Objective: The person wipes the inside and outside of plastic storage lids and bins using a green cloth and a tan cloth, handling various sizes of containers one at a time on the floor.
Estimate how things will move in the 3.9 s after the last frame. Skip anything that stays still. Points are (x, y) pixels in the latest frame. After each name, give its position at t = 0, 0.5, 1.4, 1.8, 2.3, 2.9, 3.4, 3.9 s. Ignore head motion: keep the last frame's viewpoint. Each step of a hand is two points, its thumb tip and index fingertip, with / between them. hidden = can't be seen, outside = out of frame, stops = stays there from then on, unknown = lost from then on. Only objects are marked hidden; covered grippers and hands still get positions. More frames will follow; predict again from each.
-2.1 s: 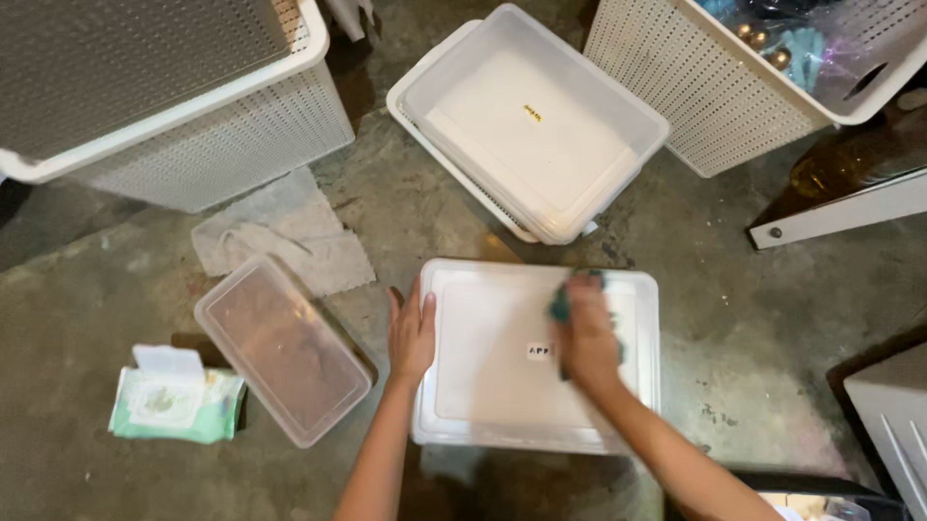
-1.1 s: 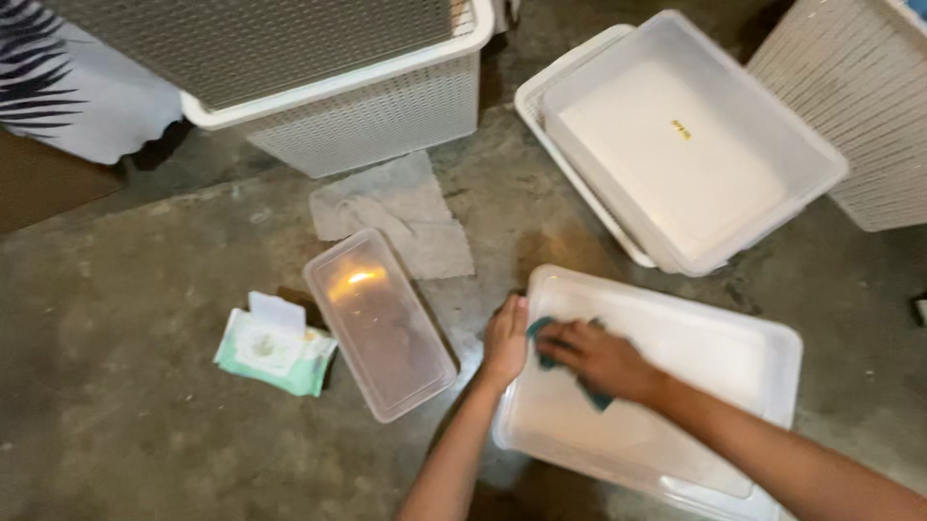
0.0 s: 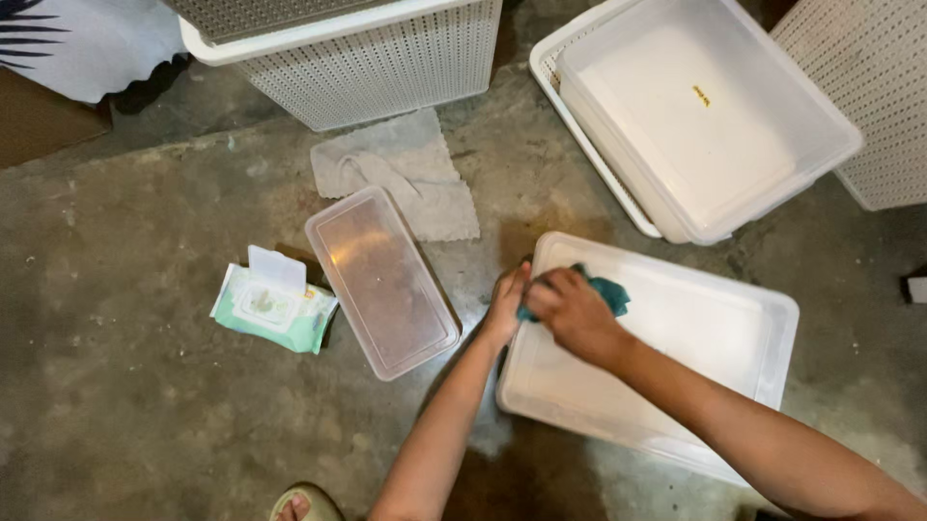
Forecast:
green cleaning cloth: (582, 295) (591, 403) (733, 465) (753, 461) (779, 455) (588, 414) (782, 416) (725, 333)
large translucent lidded bin with white label: (647, 355) (647, 349) (651, 345) (659, 342) (657, 343) (651, 349) (660, 336) (620, 307)
left hand: (526, 261)/(536, 282) (551, 280)/(542, 285) (539, 282)/(531, 297) (543, 284)/(542, 297) (545, 282)/(552, 294) (543, 285)/(544, 292) (547, 291)/(526, 315) (526, 289)/(486, 256)
right hand: (553, 319)/(533, 300) (562, 434)/(540, 408) (753, 484)/(744, 454) (515, 417)/(512, 402) (773, 459)/(779, 432) (569, 408)/(561, 379) (773, 404)/(814, 386) (717, 368)/(733, 317)

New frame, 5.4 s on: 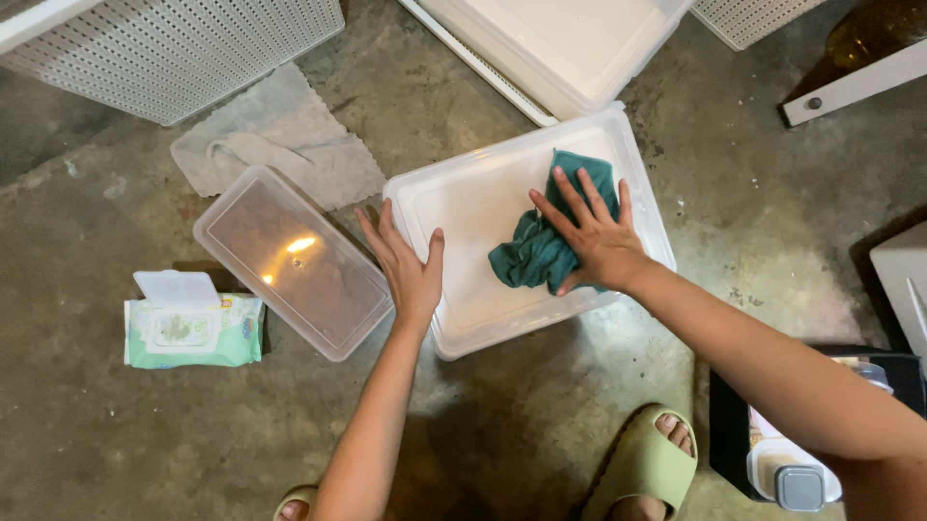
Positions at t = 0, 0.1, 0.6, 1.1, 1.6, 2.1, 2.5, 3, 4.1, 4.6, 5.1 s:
green cleaning cloth: (553, 234) (552, 239) (497, 264) (516, 259) (500, 277) (533, 274) (487, 298) (521, 269) (682, 213) (649, 154) (645, 159)
left hand: (442, 234)/(385, 202) (441, 234)/(384, 203) (436, 234)/(382, 203) (435, 236)/(379, 207) (422, 237)/(376, 212) (419, 237)/(373, 213) (405, 236)/(367, 213) (404, 234)/(388, 225) (404, 232)/(401, 242) stops
right hand: (564, 303)/(534, 198) (557, 308)/(524, 202) (526, 321)/(502, 222) (532, 320)/(493, 231) (537, 316)/(516, 231) (561, 307)/(507, 224) (506, 338)/(454, 302) (480, 307)/(509, 242) (658, 198)/(672, 182) (635, 147)/(659, 142) (635, 165)/(643, 148)

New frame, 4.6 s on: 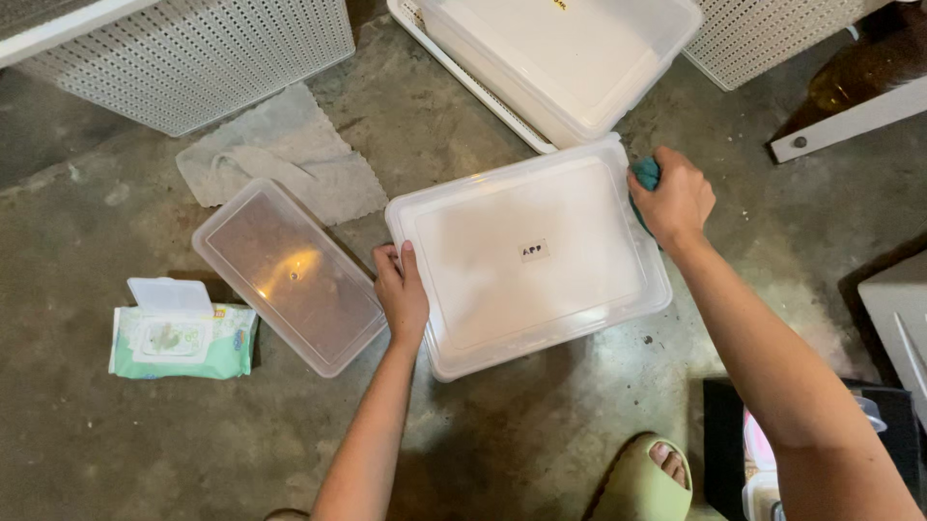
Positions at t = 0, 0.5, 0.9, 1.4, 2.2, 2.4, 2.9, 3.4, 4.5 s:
green cleaning cloth: (645, 182) (641, 186) (652, 219) (675, 314) (480, 385) (447, 412) (681, 334) (708, 320) (503, 399)
right hand: (631, 175)/(654, 171) (632, 192)/(639, 176) (647, 225)/(653, 214) (669, 302)/(685, 292) (479, 359)/(501, 344) (439, 379)/(444, 377) (663, 327)/(650, 311) (678, 328)/(666, 303) (501, 382)/(492, 374)

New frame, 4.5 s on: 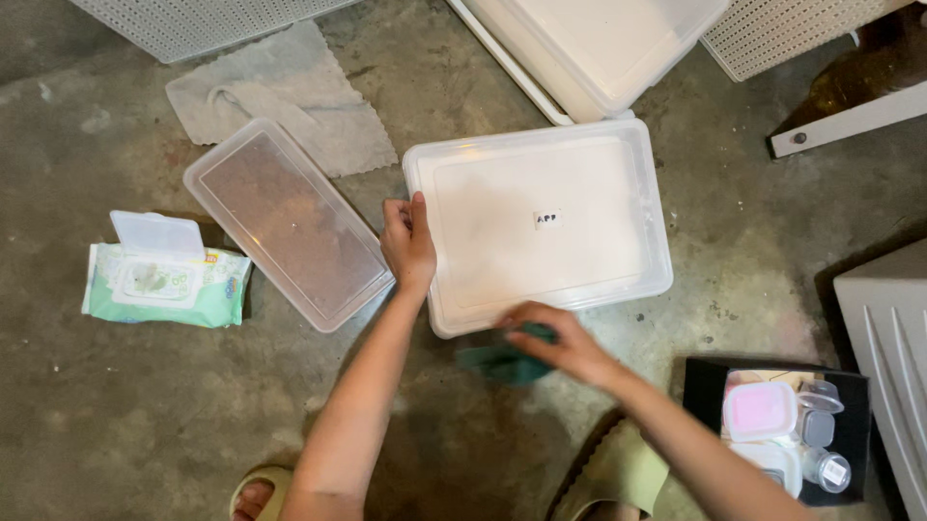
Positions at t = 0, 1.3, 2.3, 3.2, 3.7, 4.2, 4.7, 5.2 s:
green cleaning cloth: (514, 356) (676, 293) (708, 287) (481, 284) (460, 189) (456, 229) (458, 183) (577, 138)
left hand: (420, 193)/(413, 212) (422, 194)/(415, 216) (425, 197)/(417, 218) (405, 203)/(404, 204) (406, 211)/(421, 211) (412, 209)/(429, 218) (411, 209)/(427, 213) (418, 200)/(432, 214)
right hand: (513, 341)/(505, 332) (659, 300)/(653, 284) (686, 305)/(666, 283) (470, 328)/(468, 280) (415, 183)/(403, 139) (435, 282)/(425, 233) (412, 204)/(412, 155) (543, 115)/(547, 111)

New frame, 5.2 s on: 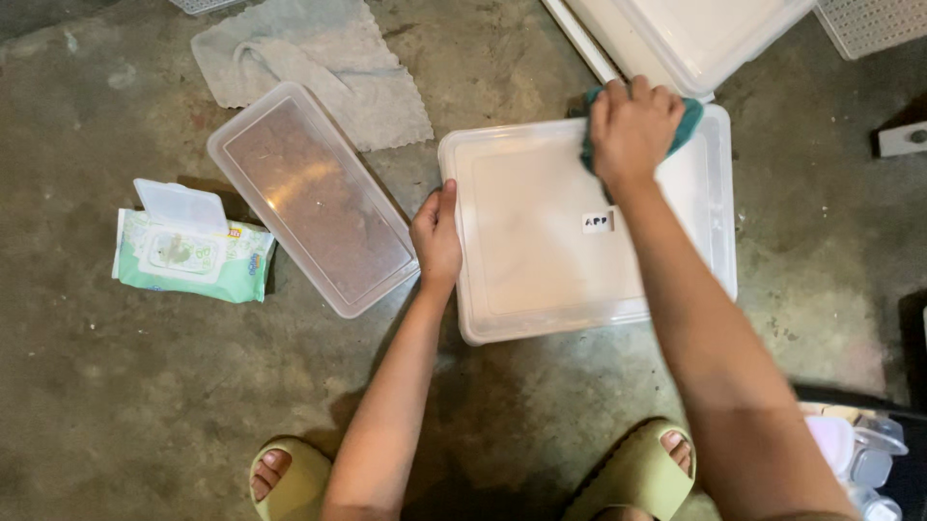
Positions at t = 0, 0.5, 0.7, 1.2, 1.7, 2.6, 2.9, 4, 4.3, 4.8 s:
green cleaning cloth: (637, 127) (550, 120) (674, 141) (711, 283) (709, 184) (527, 259) (508, 240) (552, 274) (557, 305) (533, 256)
left hand: (450, 186)/(464, 201) (463, 193)/(448, 222) (459, 188)/(445, 223) (460, 186)/(449, 220) (460, 185)/(468, 196) (459, 188)/(451, 217) (464, 189)/(449, 221) stops
right hand: (601, 97)/(606, 92) (539, 155)/(533, 106) (650, 150)/(663, 109) (716, 267)/(726, 268) (713, 128)/(737, 122) (471, 309)/(485, 249) (506, 255)/(493, 226) (522, 289)/(513, 265) (487, 309)/(489, 297) (482, 184)/(491, 180)

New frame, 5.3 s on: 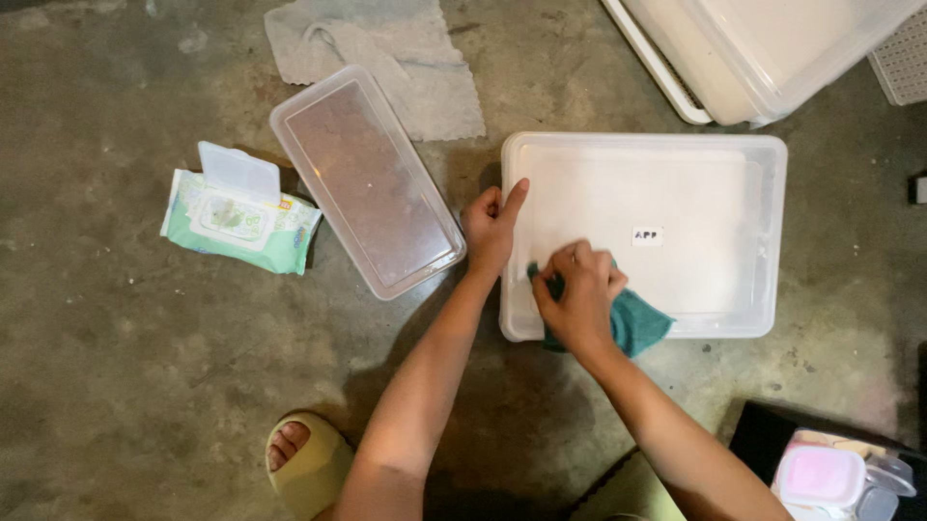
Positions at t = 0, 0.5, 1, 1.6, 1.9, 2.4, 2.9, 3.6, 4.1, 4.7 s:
green cleaning cloth: (616, 316) (577, 260) (658, 233) (675, 221) (723, 218) (708, 205) (682, 292) (827, 322) (865, 307) (872, 294)
large translucent lidded bin with white label: (643, 236) (633, 238) (631, 238) (618, 238) (629, 238) (630, 236) (634, 237) (672, 236) (680, 240) (696, 240)
left hand: (525, 184)/(498, 220) (514, 185)/(490, 219) (513, 183)/(493, 218) (505, 185)/(492, 218) (508, 182)/(495, 215) (490, 176)/(511, 194) (495, 177)/(511, 201) (526, 223)/(516, 243) (518, 193)/(530, 210) (700, 300)/(726, 257)
right hand: (539, 283)/(548, 278) (567, 165)/(576, 169) (717, 170)/(725, 175) (768, 163)/(778, 163) (683, 248)/(714, 196) (623, 201)/(641, 157) (652, 341)/(646, 296) (854, 281)/(835, 288) (888, 244)/(857, 270) (895, 213)/(874, 251)

